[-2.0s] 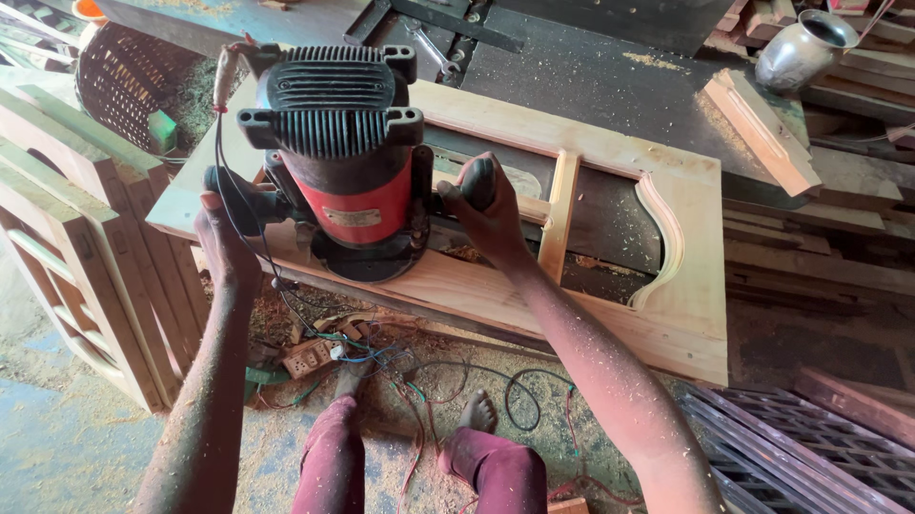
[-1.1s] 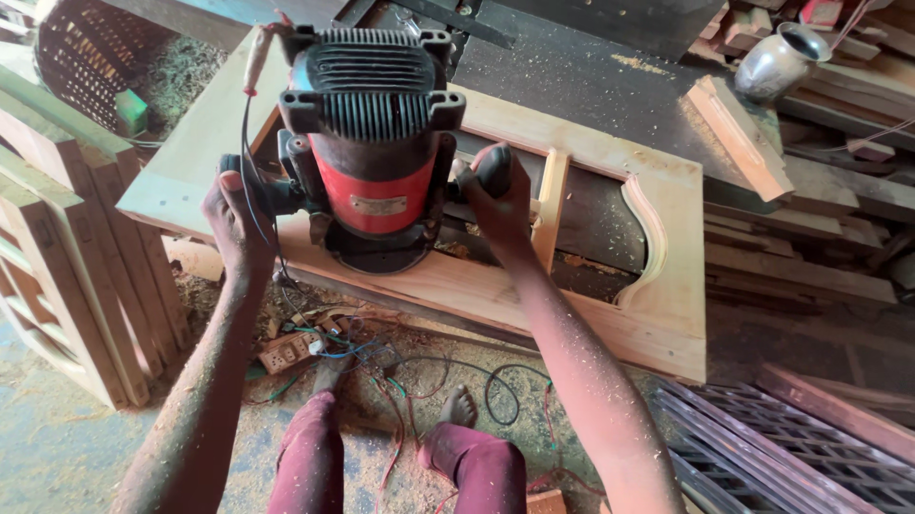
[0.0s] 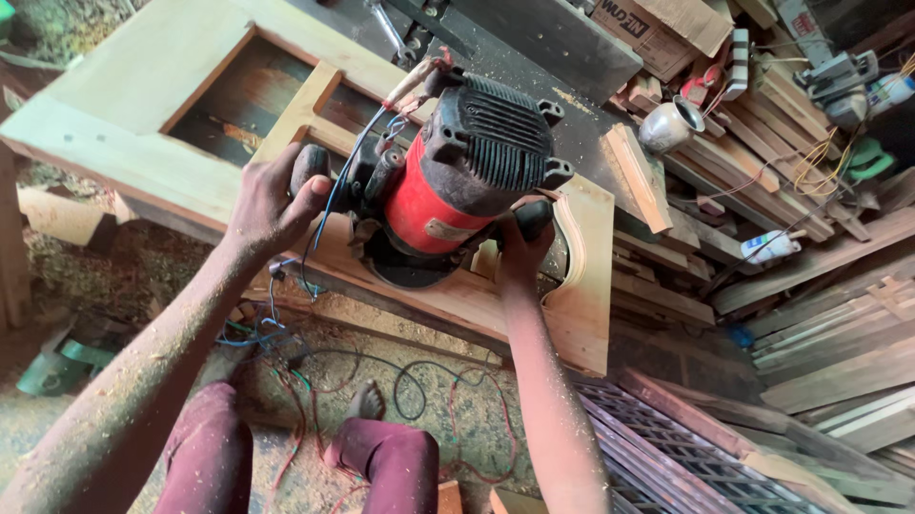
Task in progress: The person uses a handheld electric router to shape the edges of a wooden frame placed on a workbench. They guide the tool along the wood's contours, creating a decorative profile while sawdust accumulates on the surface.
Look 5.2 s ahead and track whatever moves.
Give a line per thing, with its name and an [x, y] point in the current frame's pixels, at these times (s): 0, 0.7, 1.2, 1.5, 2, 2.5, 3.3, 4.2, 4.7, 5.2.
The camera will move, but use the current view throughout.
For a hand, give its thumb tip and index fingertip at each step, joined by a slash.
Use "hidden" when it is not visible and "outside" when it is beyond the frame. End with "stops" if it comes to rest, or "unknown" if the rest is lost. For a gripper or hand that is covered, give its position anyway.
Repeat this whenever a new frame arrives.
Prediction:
red and black electric router: [452, 186] [449, 185] [453, 189] [453, 190] [443, 189] [429, 182] [410, 175] [398, 171] [392, 165] [383, 160]
left hand: [328, 177]/[314, 176] [323, 189]/[302, 181] [314, 209]/[300, 185] [315, 213]/[294, 187] [292, 205]/[289, 187] [266, 191]/[282, 186] [224, 193]/[257, 170] [222, 193]/[242, 164] [211, 192]/[237, 156] [195, 191]/[232, 154]
right hand: [502, 213]/[518, 209] [502, 207]/[517, 206] [501, 211]/[518, 206] [499, 209]/[509, 206] [494, 211]/[502, 204] [482, 206]/[491, 205] [468, 198]/[478, 197] [459, 193]/[471, 192] [454, 190]/[465, 190] [448, 183]/[460, 185]

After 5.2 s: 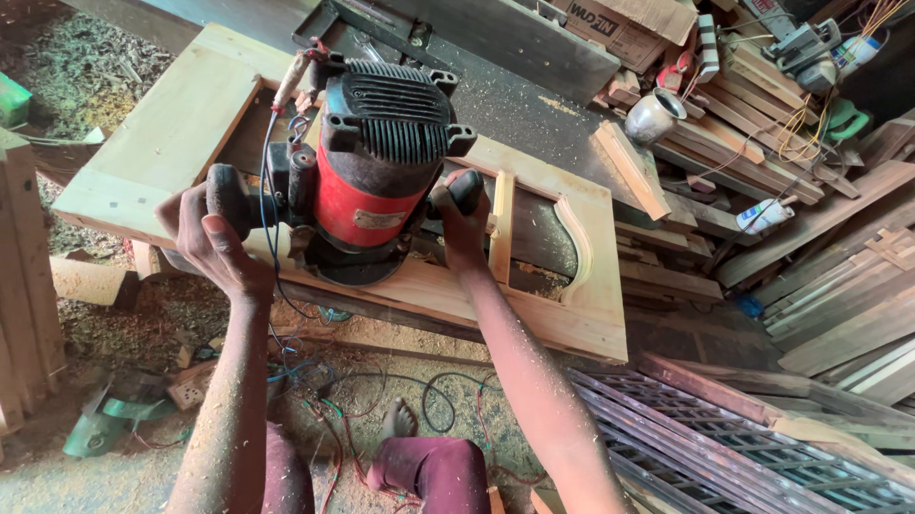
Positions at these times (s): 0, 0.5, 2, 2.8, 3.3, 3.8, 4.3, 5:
red and black electric router: [372, 174] [356, 170] [492, 213] [519, 223] [528, 220] [516, 228] [498, 222] [510, 229]
left hand: [209, 222]/[234, 188] [194, 220]/[206, 166] [371, 209]/[365, 215] [413, 208]/[400, 211] [415, 231]/[406, 223] [403, 200]/[405, 189] [438, 142]/[444, 165] [412, 249]/[391, 221]
right hand: [435, 188]/[446, 189] [424, 187]/[435, 187] [548, 214]/[554, 204] [568, 239]/[587, 226] [574, 230]/[588, 223] [560, 268]/[569, 276] [527, 299]/[540, 306] [555, 239]/[563, 229]

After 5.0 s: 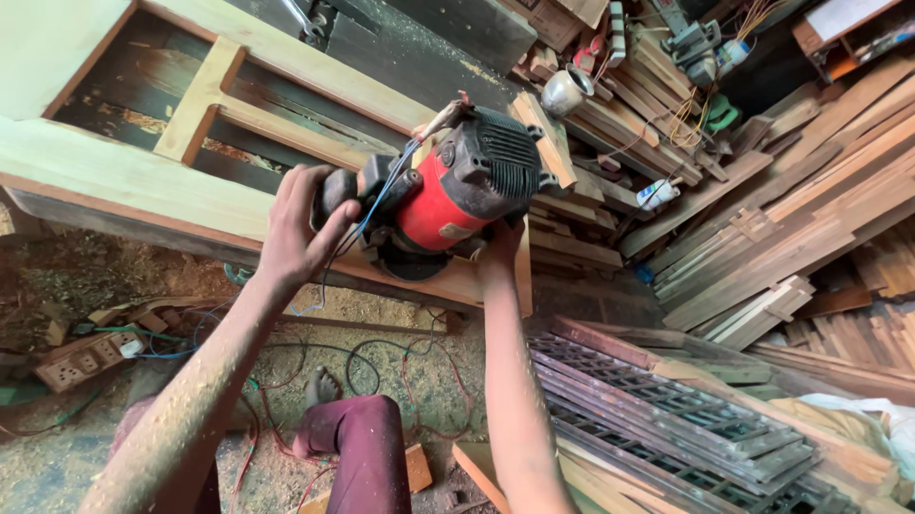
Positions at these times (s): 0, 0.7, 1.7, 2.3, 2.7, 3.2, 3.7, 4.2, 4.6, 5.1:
red and black electric router: [452, 193] [445, 195] [444, 194] [439, 186] [438, 185] [432, 184] [426, 182] [425, 181] [423, 179] [414, 173]
left hand: [355, 207]/[331, 174] [354, 234]/[319, 209] [346, 234]/[309, 200] [339, 226]/[298, 203] [335, 226]/[297, 196] [322, 223]/[293, 195] [313, 226]/[288, 194] [318, 225]/[284, 195] [306, 228]/[280, 198] [296, 221]/[279, 190]
right hand: [491, 205]/[498, 197] [488, 187]/[491, 174] [485, 192]/[486, 180] [480, 188]/[480, 177] [478, 189]/[481, 174] [472, 187]/[477, 171] [465, 189]/[475, 169] [458, 188]/[463, 173] [457, 186]/[468, 168] [450, 182]/[457, 172]

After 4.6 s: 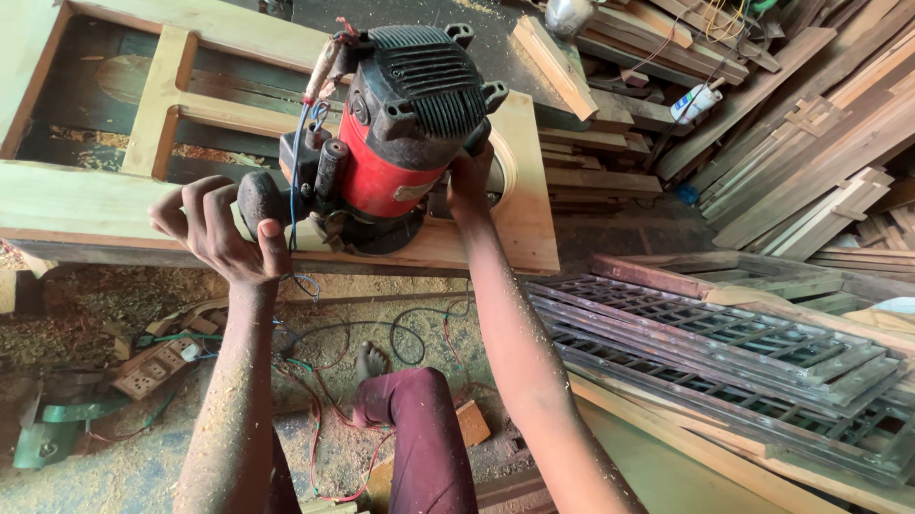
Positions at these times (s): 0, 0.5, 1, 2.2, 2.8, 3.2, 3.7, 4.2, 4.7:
red and black electric router: [397, 143] [385, 138] [380, 137] [364, 134] [351, 131] [338, 129] [339, 137] [361, 142] [410, 146]
left hand: [266, 220]/[243, 193] [251, 215]/[238, 185] [241, 218]/[228, 187] [212, 229]/[202, 197] [192, 232]/[184, 187] [172, 230]/[170, 190] [178, 172]/[176, 186] [208, 155]/[196, 199] [266, 149]/[258, 176]
right hand: [444, 143]/[453, 120] [435, 140]/[440, 128] [431, 146]/[438, 126] [424, 132]/[429, 125] [411, 128]/[416, 118] [401, 125]/[410, 112] [409, 129]/[417, 123] [428, 148]/[435, 145] [472, 152]/[477, 155]

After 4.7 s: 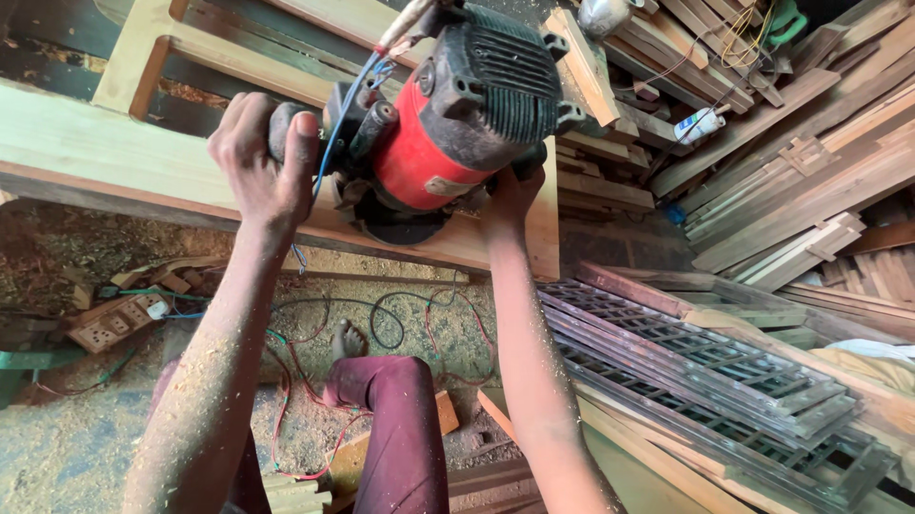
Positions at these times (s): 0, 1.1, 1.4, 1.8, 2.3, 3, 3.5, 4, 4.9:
red and black electric router: [446, 136] [484, 120] [497, 115] [487, 129] [480, 122] [473, 127] [478, 131] stops
left hand: [307, 114]/[282, 139] [302, 54]/[307, 69] [323, 54]/[312, 86] [329, 65]/[321, 98] [327, 69]/[322, 103] [322, 80]/[322, 101] [323, 86]/[318, 110] [333, 81]/[332, 94] [356, 73]/[342, 98]
right hand: [500, 151]/[503, 155] [548, 168]/[572, 156] [559, 163]/[582, 149] [545, 172]/[576, 152] [542, 170]/[564, 151] [537, 161]/[558, 142] [546, 165]/[562, 148] [545, 169]/[563, 152] [538, 172]/[563, 158]

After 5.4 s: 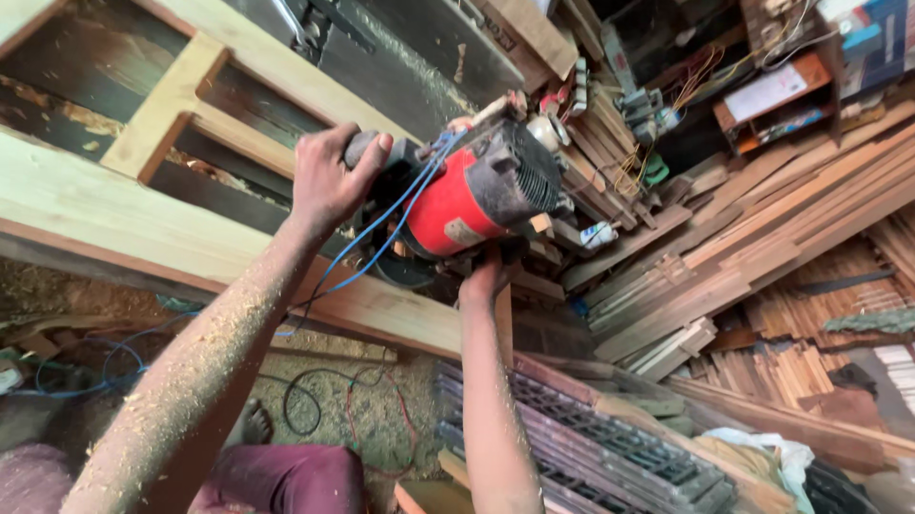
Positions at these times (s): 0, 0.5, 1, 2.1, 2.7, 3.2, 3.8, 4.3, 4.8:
red and black electric router: [465, 194] [465, 191] [469, 192] [459, 204] [466, 202] [462, 190] [458, 189] [425, 172] [422, 199]
left hand: [388, 140]/[362, 155] [391, 136]/[360, 154] [394, 152]/[370, 160] [381, 173]/[340, 194] [393, 167]/[345, 189] [395, 158]/[353, 184] [388, 163]/[346, 188] [336, 151]/[310, 183] [348, 177]/[315, 203]
right hand: [491, 238]/[504, 232] [492, 230]/[500, 228] [492, 217]/[506, 210] [485, 213]/[488, 210] [487, 215]/[492, 216] [491, 207]/[494, 208] [488, 206]/[494, 209] [470, 200]/[475, 200] [467, 214]/[472, 218]

